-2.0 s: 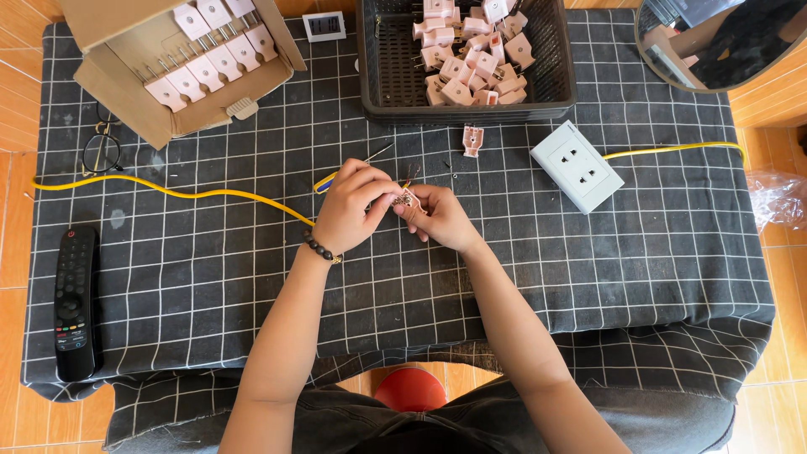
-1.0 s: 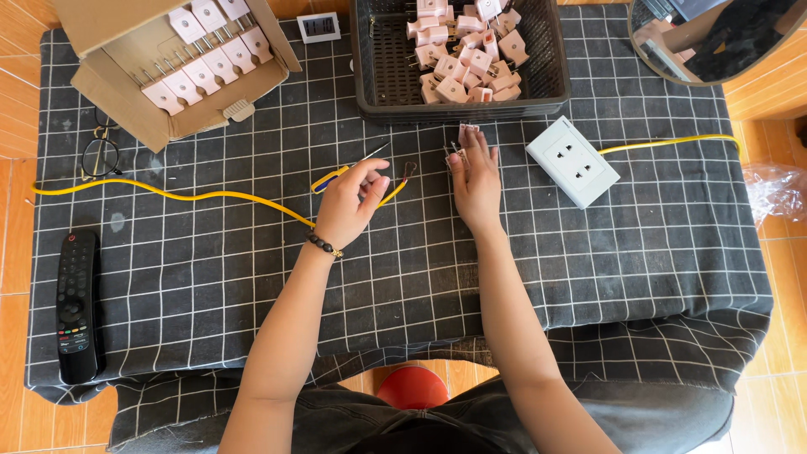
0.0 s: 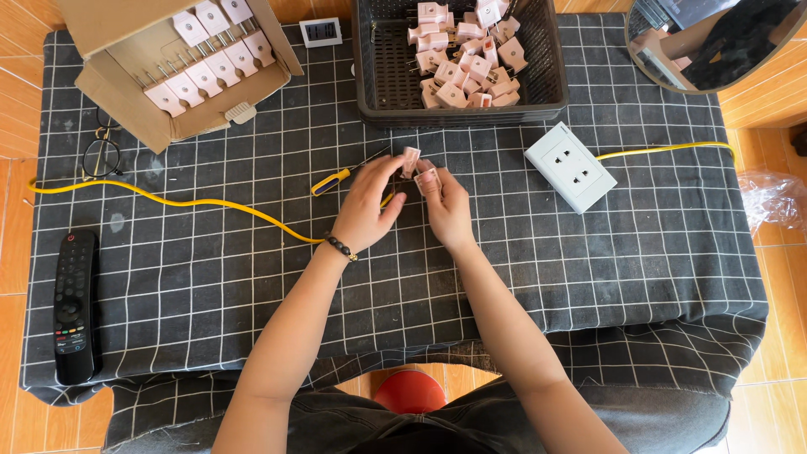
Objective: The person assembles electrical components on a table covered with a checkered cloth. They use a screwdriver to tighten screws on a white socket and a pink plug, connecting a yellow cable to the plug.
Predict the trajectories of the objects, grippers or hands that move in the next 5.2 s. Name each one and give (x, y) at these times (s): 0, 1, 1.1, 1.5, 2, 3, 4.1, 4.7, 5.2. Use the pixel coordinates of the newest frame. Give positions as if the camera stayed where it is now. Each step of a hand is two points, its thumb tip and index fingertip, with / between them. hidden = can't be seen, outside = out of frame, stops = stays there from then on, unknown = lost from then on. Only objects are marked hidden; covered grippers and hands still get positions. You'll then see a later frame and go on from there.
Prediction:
pink plug with metal prongs: (426, 182) (439, 175) (433, 177) (425, 181) (410, 189) (421, 176) (424, 168) (408, 177) (400, 178)
pink plug cover half: (410, 160) (368, 182) (369, 183) (373, 182) (400, 178) hidden hidden hidden hidden
left hand: (401, 194)/(405, 160) (369, 192)/(369, 169) (369, 194)/(373, 172) (371, 192)/(377, 173) (391, 184)/(398, 174) (419, 205)/(420, 193) (405, 184)/(407, 183) (412, 185)/(399, 168) (404, 180)/(400, 162)
right hand: (425, 172)/(418, 177) (450, 162)/(432, 174) (444, 163)/(426, 176) (430, 168)/(413, 174) (428, 174)/(400, 182) (422, 178)/(413, 172) (419, 176)/(422, 171) (404, 192)/(405, 181) (412, 195)/(414, 176)

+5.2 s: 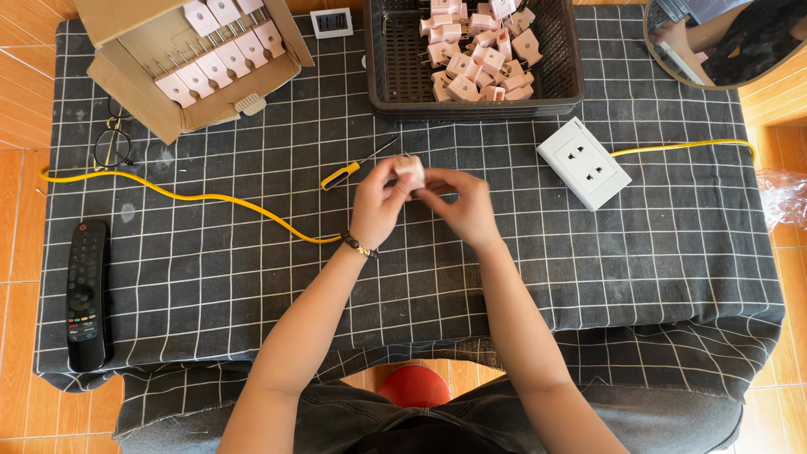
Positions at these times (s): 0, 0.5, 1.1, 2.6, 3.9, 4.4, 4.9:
pink plug with metal prongs: (410, 173) (395, 168) (412, 179) (467, 149) (466, 154) stops
yellow-handled screwdriver: (352, 166) (352, 166) (352, 166) (370, 160) (405, 184) stops
left hand: (413, 175)/(409, 157) (398, 169)/(394, 155) (413, 180)/(413, 166) (358, 170)/(366, 155) (394, 176)/(400, 194) (403, 181)/(402, 182) (398, 176)/(392, 164)
right hand: (421, 191)/(424, 171) (440, 185)/(438, 178) (431, 175)/(428, 177) (463, 161)/(460, 154) (450, 165)/(470, 162) stops

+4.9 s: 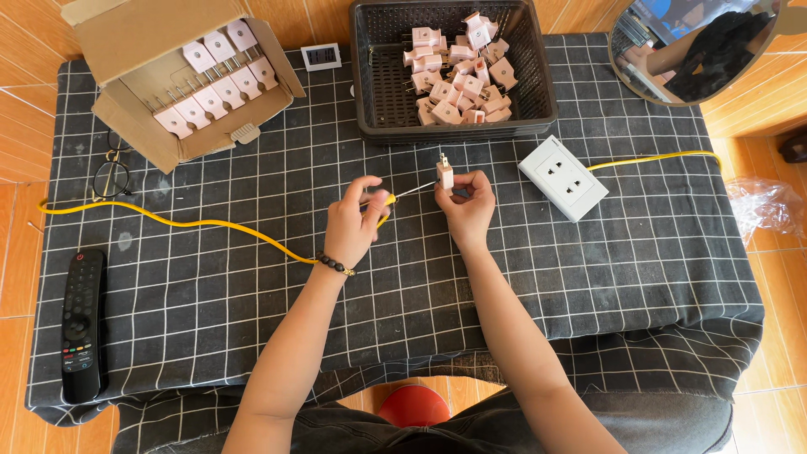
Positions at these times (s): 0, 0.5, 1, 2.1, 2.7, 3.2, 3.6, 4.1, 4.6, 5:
pink plug with metal prongs: (445, 174) (448, 174) (446, 174) (447, 172) (451, 173) (453, 173) (454, 173) (447, 180) (472, 178) (322, 144)
yellow-handled screwdriver: (391, 198) (392, 192) (389, 197) (391, 194) (398, 193) (393, 198) (405, 200) (393, 198) (381, 195) (420, 174)
left hand: (386, 195)/(381, 184) (388, 195)/(388, 182) (382, 192)/(376, 174) (385, 191)/(381, 169) (393, 198)/(398, 191) (393, 201)/(397, 200) (398, 209)/(408, 194) (394, 204)/(396, 193) (387, 197)/(388, 188) (385, 189)/(384, 193)
right hand: (439, 185)/(456, 181) (438, 185)/(455, 182) (437, 184)/(454, 180) (439, 184)/(456, 180) (441, 184)/(458, 179) (444, 184)/(461, 180) (447, 184)/(463, 179) (441, 194)/(457, 185) (461, 187)/(477, 184) (328, 152)/(336, 133)

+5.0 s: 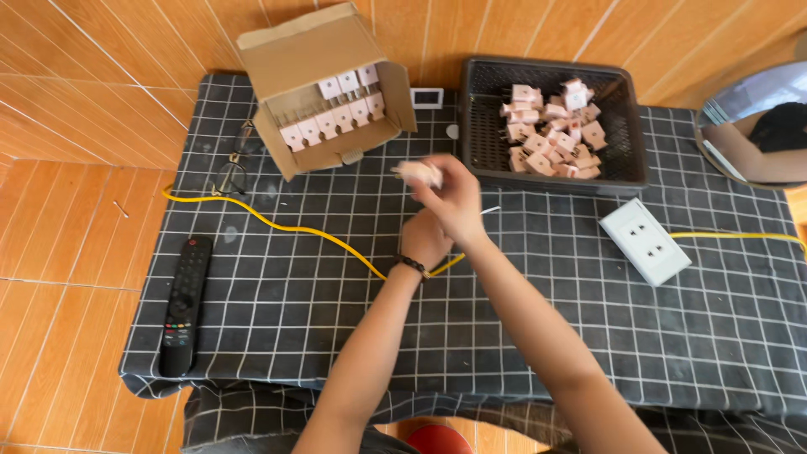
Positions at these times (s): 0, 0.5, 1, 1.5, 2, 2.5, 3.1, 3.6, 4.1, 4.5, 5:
pink plug with metal prongs: (419, 174) (324, 89) (288, 83) stops
yellow-handled screwdriver: (489, 211) (485, 193) (466, 191) (448, 202) (434, 200) (443, 205) (445, 203) (458, 239) (450, 212) (464, 218) (473, 224)
pink plug with metal prongs: hidden hidden hidden hidden hidden hidden (510, 77) (526, 206) (538, 209) (537, 202) (549, 212)
left hand: (450, 220)/(446, 222) (444, 222)/(441, 225) (433, 209)/(437, 216) (422, 203)/(427, 209) (445, 207)/(440, 199) (449, 206)/(445, 202) (453, 203)/(448, 200) (472, 240)/(472, 238) (457, 219)/(460, 202) (466, 225)/(468, 210) (471, 230)/(480, 219)
right hand: (414, 180)/(424, 163) (325, 100)/(327, 80) (297, 85)/(299, 77) (302, 109)/(295, 97) (436, 136)/(432, 133) (512, 114)/(507, 90) (515, 80)/(511, 88) (541, 197)/(524, 186) (554, 209)/(538, 193) (544, 213)/(535, 189) (559, 205)/(545, 185)

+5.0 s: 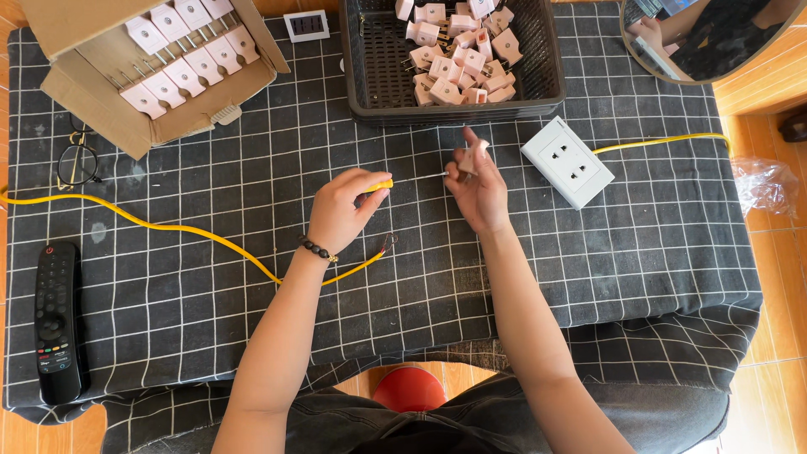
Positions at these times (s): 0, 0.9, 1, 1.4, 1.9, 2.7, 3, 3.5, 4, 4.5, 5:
pink plug with metal prongs: (470, 158) (455, 162) (455, 163) (448, 166) (449, 166) (447, 167) (448, 167) (448, 165) (449, 166) (443, 169) (441, 169)
left hand: (383, 191)/(390, 177) (395, 196)/(395, 183) (395, 195)/(395, 183) (383, 193)/(392, 177) (378, 188)/(383, 179) (374, 182)/(383, 178) (376, 183)/(381, 182) (375, 183)/(380, 172) (380, 186)/(387, 170) (368, 176)/(376, 173) (375, 180)/(379, 163)
right hand: (478, 149)/(464, 129) (467, 155)/(446, 134) (465, 157)/(444, 135) (456, 166)/(442, 143) (454, 169)/(443, 145) (451, 170)/(444, 142) (450, 170)/(447, 140) (451, 170)/(449, 138) (456, 169)/(454, 137) (454, 169)/(445, 140) (454, 169)/(444, 140)

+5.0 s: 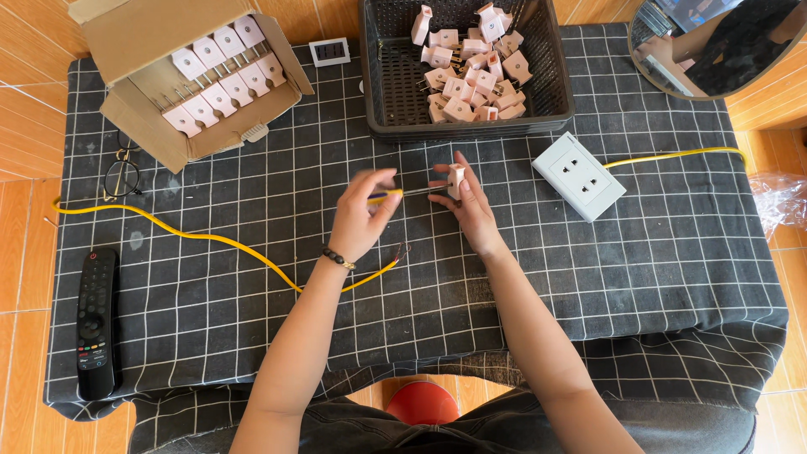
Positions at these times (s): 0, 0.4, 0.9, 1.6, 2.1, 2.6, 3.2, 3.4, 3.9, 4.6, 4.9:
yellow-handled screwdriver: (396, 194) (396, 192) (396, 195) (395, 193) (392, 191) (389, 191) (387, 189) (385, 187) (383, 187) (394, 198) (373, 184)
pink plug with metal prongs: (455, 182) (458, 181) (456, 182) (456, 182) (458, 176) (436, 186) (436, 186) (436, 186) (433, 183) (430, 167) (430, 167)
pink plug cover half: hidden hidden hidden hidden hidden (450, 176) (467, 171) stops
small metal plug pin: hidden hidden hidden hidden hidden hidden hidden hidden (440, 193) (458, 183) (451, 188)
left hand: (392, 192)/(396, 176) (396, 194)/(399, 180) (392, 195)/(400, 185) (399, 196)/(395, 187) (392, 192)/(391, 186) (391, 193)/(389, 188) (388, 192)/(384, 186) (385, 189)/(382, 184) (384, 189)/(381, 184) (396, 202)/(396, 194) (375, 183)/(373, 180)
right hand: (467, 181)/(458, 154) (461, 187)/(459, 155) (457, 204)/(454, 157) (460, 195)/(454, 157) (452, 182)/(460, 159) (469, 175)/(462, 160) (456, 185)/(455, 177) (446, 192)/(447, 178) (445, 195)/(440, 191) (462, 182)/(466, 175) (460, 182)/(463, 179)

